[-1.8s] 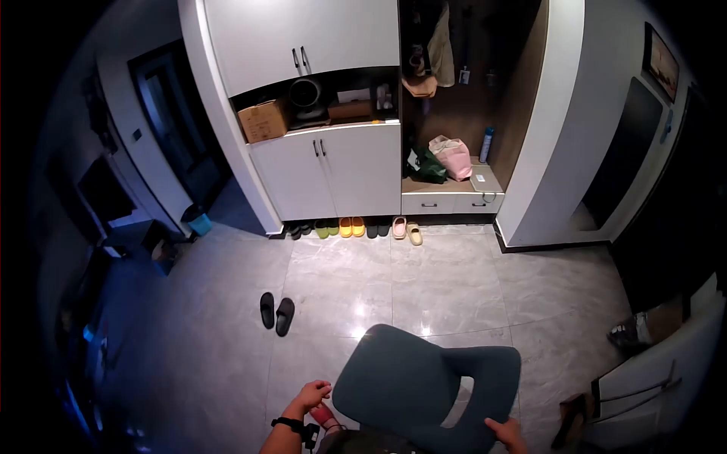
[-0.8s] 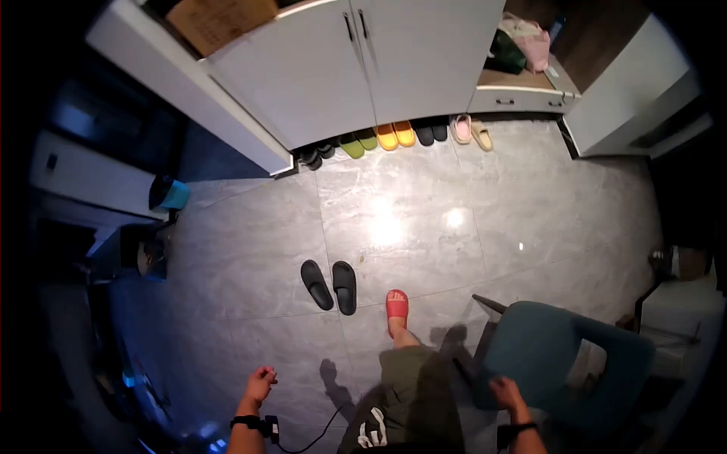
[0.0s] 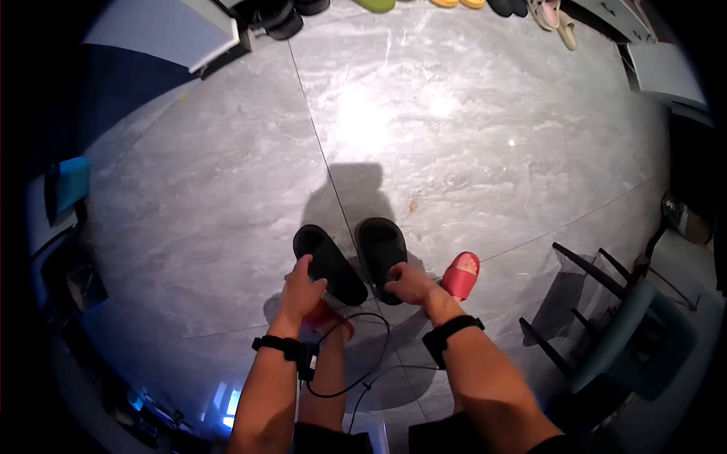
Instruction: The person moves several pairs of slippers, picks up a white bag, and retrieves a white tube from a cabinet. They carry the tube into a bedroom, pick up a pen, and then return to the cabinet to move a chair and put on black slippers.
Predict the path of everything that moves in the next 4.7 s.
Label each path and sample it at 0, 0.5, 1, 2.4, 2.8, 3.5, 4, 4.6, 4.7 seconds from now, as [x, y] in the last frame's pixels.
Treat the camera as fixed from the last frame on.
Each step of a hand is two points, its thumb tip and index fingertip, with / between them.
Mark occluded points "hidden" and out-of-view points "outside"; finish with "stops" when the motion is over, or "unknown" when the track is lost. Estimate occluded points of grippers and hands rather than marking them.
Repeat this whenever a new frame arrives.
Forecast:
black slipper: [329, 263] [336, 263] [539, 215] [625, 88] [601, 30] [607, 33] stops
black slipper: [383, 257] [393, 248] [605, 191] [628, 77] [611, 32] [617, 32] stops
left hand: [323, 280]/[308, 256] [355, 273]/[345, 263] [586, 216]/[576, 216] [627, 21]/[619, 22] [615, 9]/[606, 10] unknown
right hand: [387, 285]/[393, 271] [396, 276]/[401, 256] [640, 230]/[625, 206] [636, 79]/[633, 79] [616, 30]/[612, 30] [694, 170]/[691, 172] unknown

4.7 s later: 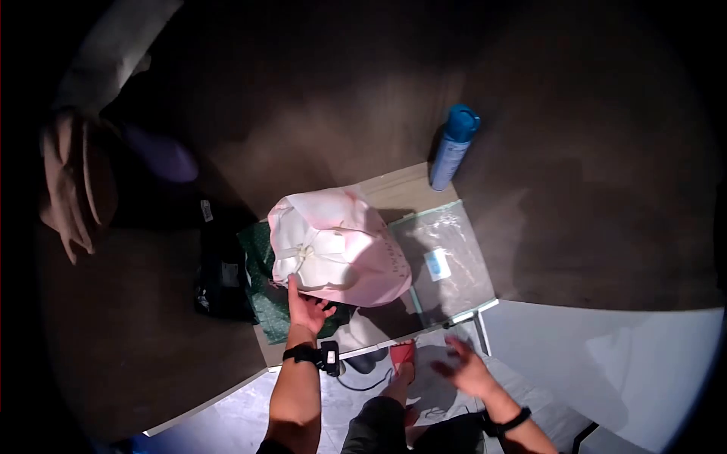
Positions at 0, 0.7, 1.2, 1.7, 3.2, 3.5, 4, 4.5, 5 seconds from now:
pink bag with white drawstring top: [337, 247] [362, 234] [450, 242] [441, 242] stops
green patterned tote bag: [269, 293] [269, 293] [269, 293] [269, 293] [344, 288] [348, 292] [348, 293] [346, 282] [353, 219]
left hand: [293, 278]/[317, 281] [316, 268]/[317, 263] [429, 280]/[413, 272] [372, 310]/[362, 303] [349, 360]/[348, 356] [336, 339]/[311, 331] [303, 297]/[304, 298] [326, 316]/[326, 305] [341, 236]/[336, 225]
right hand: [436, 369]/[450, 340] [430, 262]/[425, 265] [526, 278]/[503, 276] [500, 289]/[522, 273] [396, 312]/[399, 290] [410, 325]/[408, 308] [409, 314]/[409, 305] [389, 299]/[392, 301] [394, 253]/[386, 251]

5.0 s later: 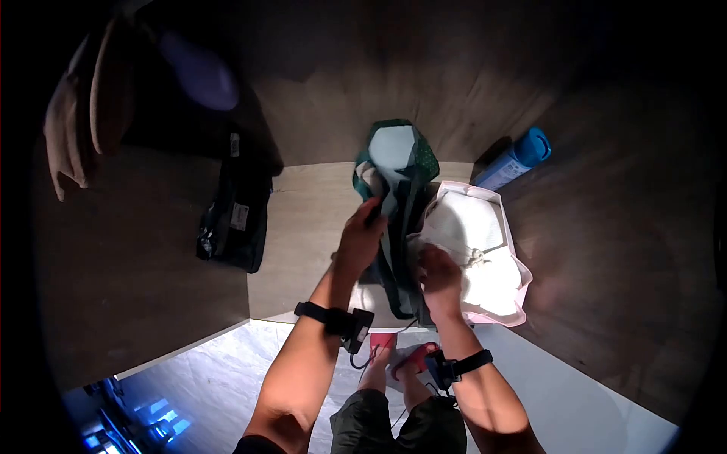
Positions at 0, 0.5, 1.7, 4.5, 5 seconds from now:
green patterned tote bag: [395, 204] [388, 193] [433, 154] stops
left hand: [382, 221]/[378, 205] [400, 195]/[356, 166] [426, 176]/[433, 152] [181, 453]/[185, 450] unknown
right hand: [429, 255]/[421, 250] [431, 321]/[440, 297] [504, 314]/[517, 289] [149, 449]/[149, 433] [56, 331]/[73, 315]

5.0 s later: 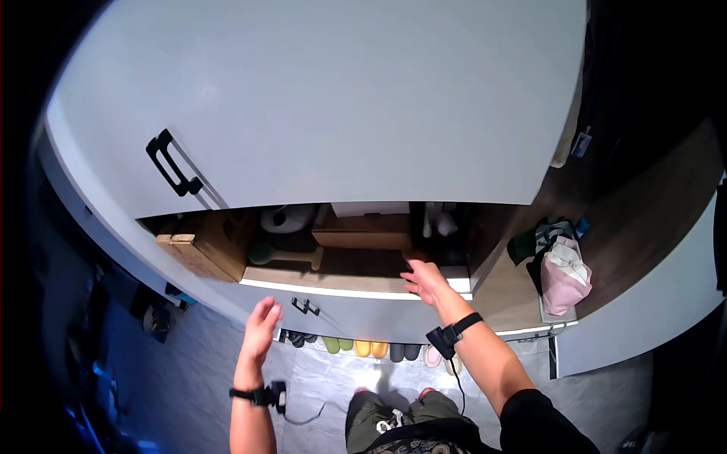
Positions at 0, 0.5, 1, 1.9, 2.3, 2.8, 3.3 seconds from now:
flat brown cardboard box: [362, 233] [357, 237] [355, 240] [369, 314] [456, 418] [536, 419] [537, 362]
small white box: [370, 209] hidden hidden [307, 229] [339, 277] [364, 240] hidden
left hand: [277, 308]/[276, 300] [323, 200]/[328, 199] [312, 191]/[320, 193] [253, 220]/[268, 228] [291, 279]/[303, 278] [328, 242]/[331, 248] [327, 242]/[331, 241]
right hand: [404, 254]/[409, 258] [396, 230]/[398, 236] [391, 223]/[398, 221] [433, 363]/[437, 355] outside outside [559, 409]/[557, 410]

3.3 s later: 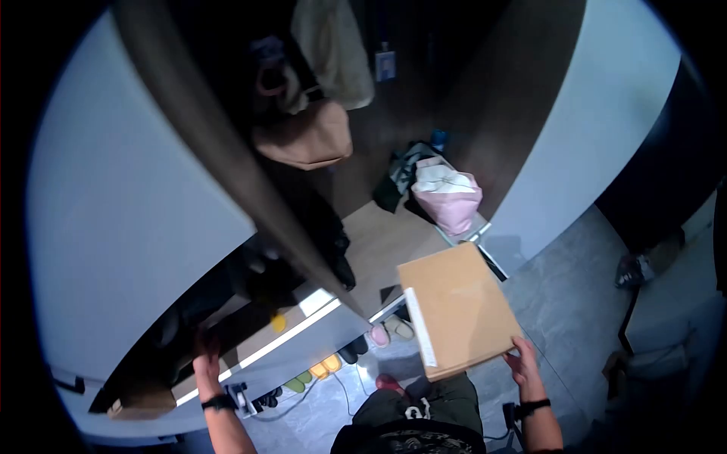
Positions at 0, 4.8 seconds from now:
flat brown cardboard box: [458, 311] [380, 226]
left hand: [196, 331]/[201, 326] [285, 304]/[265, 297]
right hand: [516, 338]/[515, 337] [492, 288]/[491, 290]

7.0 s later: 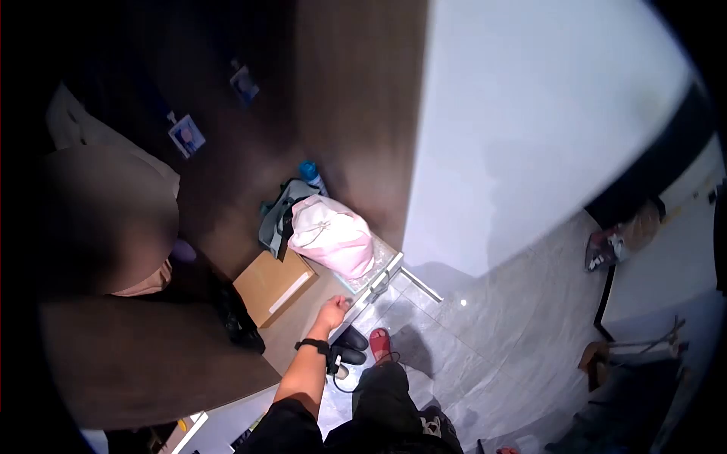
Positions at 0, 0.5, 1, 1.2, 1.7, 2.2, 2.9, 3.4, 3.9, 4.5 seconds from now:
pink bag with white drawstring top: [332, 237] [332, 237] [332, 239] [329, 235] [329, 236] [327, 264] [304, 405] outside outside outside
left hand: [348, 303]/[345, 300] [329, 240]/[327, 236] [342, 258]/[341, 257] [341, 256]/[338, 252] [325, 233]/[319, 228] [325, 264]/[317, 255] [303, 432]/[294, 429] outside outside outside
right hand: [505, 448]/[498, 450] [466, 343]/[470, 344] [379, 281]/[381, 275] [345, 242]/[345, 234] [338, 227]/[339, 226] [337, 251]/[339, 244] [291, 429]/[292, 423] outside outside outside

